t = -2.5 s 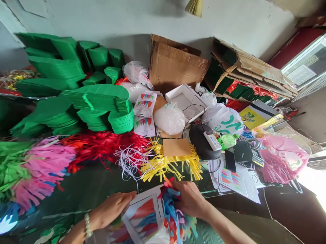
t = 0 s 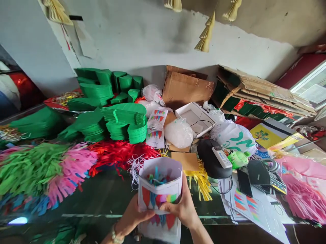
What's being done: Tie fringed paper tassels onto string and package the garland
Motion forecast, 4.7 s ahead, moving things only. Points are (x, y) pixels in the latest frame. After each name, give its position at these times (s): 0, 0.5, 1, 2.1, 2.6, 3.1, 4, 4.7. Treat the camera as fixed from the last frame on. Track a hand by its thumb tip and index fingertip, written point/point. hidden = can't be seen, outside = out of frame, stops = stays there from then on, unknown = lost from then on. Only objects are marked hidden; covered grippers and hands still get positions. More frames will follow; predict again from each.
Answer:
multicolored paper tassel garland: (159, 182) (158, 172) (162, 171) hidden hidden hidden hidden hidden
clear packaging bag with printed tassel card: (160, 200) (159, 198) (157, 197) (162, 208) (161, 210) (159, 211) (159, 214) (161, 216)
left hand: (151, 211)/(156, 191) (157, 202)/(160, 188) (147, 175)/(151, 171) (162, 177)/(164, 177) (165, 178)/(169, 180) unknown
right hand: (166, 209)/(179, 166) (167, 191)/(178, 173) (175, 181)/(176, 173) (179, 177)/(174, 178) (174, 179)/(169, 176) (175, 177)/(170, 178) (176, 180)/(169, 179) (163, 198)/(166, 191)

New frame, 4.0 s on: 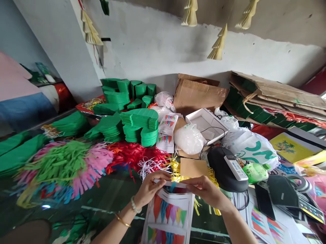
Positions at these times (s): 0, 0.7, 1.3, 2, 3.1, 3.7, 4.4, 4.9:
clear packaging bag with printed tassel card: (169, 218) (170, 220) (171, 216) (175, 217) (178, 213) (183, 195) (187, 179) (184, 177)
left hand: (166, 180)/(172, 184) (170, 180)/(174, 183) (166, 177)/(170, 181) (192, 188)/(199, 186) (183, 188)/(188, 183) (182, 175)/(185, 176) (184, 168)/(187, 167) (181, 166)/(183, 165)
right hand: (186, 185)/(179, 184) (173, 202)/(175, 196) (187, 194)/(190, 182) (194, 198)/(196, 183) (197, 197)/(195, 189) (199, 179)/(197, 175) (187, 158)/(184, 156) (185, 157)/(182, 159)

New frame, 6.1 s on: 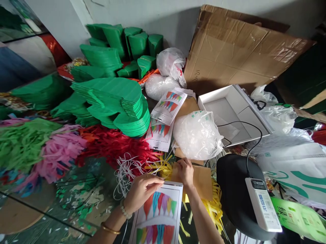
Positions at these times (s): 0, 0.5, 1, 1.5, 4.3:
clear packaging bag with printed tassel card: (159, 215) (153, 216) (143, 229) outside hidden
left hand: (161, 184)/(165, 185) (156, 182)/(159, 183) (148, 187)/(152, 188) (138, 202)/(142, 202) outside
right hand: (180, 162)/(177, 164) (179, 176)/(174, 169) (179, 174)/(179, 177) (149, 203)/(150, 204) outside

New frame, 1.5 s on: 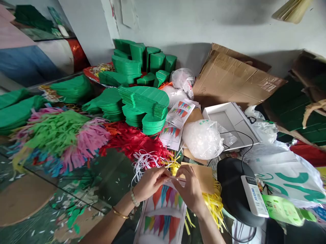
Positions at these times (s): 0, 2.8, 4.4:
left hand: (168, 177)/(171, 178) outside unknown
right hand: (175, 179)/(177, 179) outside unknown

